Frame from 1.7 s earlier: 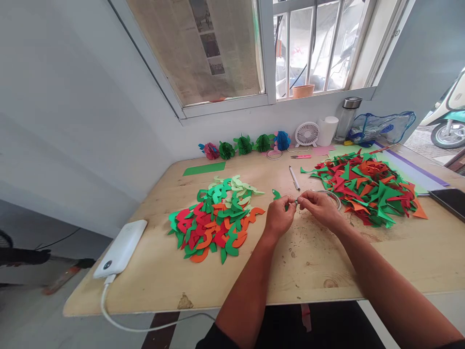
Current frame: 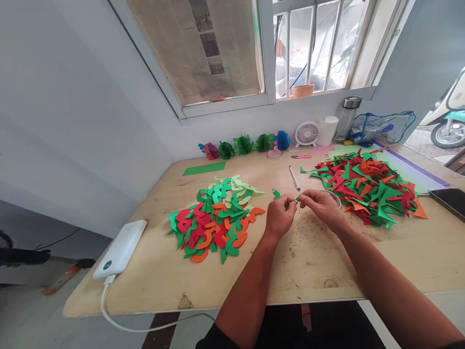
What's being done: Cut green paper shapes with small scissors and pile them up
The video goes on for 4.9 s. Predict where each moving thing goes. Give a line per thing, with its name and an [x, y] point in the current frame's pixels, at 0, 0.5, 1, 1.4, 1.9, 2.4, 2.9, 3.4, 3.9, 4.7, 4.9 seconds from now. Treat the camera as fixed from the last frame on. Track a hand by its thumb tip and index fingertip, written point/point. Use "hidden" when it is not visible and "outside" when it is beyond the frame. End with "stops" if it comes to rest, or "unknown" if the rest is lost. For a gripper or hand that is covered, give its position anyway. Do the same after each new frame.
right hand: [299, 196]/[301, 206] [301, 193]/[300, 200] [302, 194]/[295, 200] [303, 193]/[293, 198] [302, 194]/[293, 199] [301, 194]/[294, 202] [301, 195]/[292, 200] [302, 194]/[293, 199] [303, 191]/[295, 196] stops

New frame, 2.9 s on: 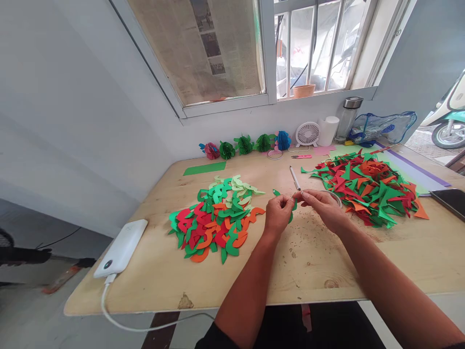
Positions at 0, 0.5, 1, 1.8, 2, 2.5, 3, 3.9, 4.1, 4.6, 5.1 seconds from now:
left hand: [294, 199]/[292, 210] [297, 200]/[294, 208] [297, 200]/[296, 205] [298, 202]/[297, 206] [298, 202]/[298, 205] [298, 202]/[298, 205] [296, 201]/[297, 202] [293, 199]/[293, 199] [292, 198]/[292, 199] [291, 197]/[291, 198] [295, 199]/[295, 200]

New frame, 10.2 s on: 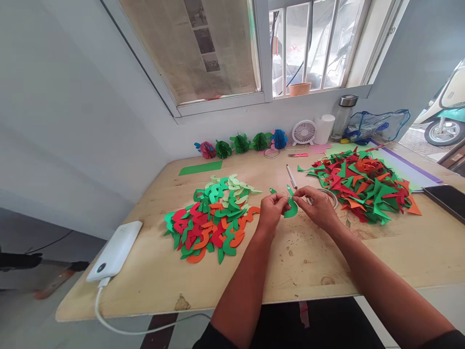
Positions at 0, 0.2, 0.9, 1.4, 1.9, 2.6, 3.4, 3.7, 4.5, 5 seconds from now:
left hand: [290, 197]/[288, 204] [290, 196]/[287, 204] [289, 195]/[287, 202] [288, 195]/[286, 201] [287, 194]/[285, 201] [287, 194]/[284, 201] [291, 194]/[286, 201] [291, 195]/[287, 200] [290, 198]/[285, 196] [289, 198]/[284, 192]

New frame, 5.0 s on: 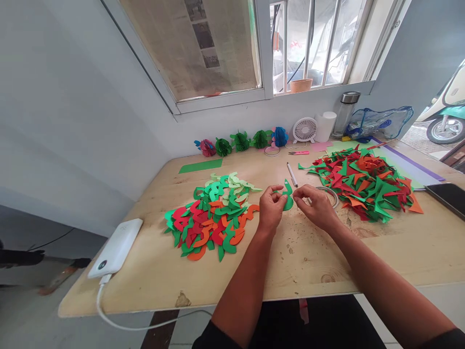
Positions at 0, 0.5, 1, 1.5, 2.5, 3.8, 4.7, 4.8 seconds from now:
left hand: [289, 196]/[285, 190] [291, 195]/[287, 192] [293, 195]/[290, 196] [294, 194]/[289, 195] [296, 196]/[291, 200] stops

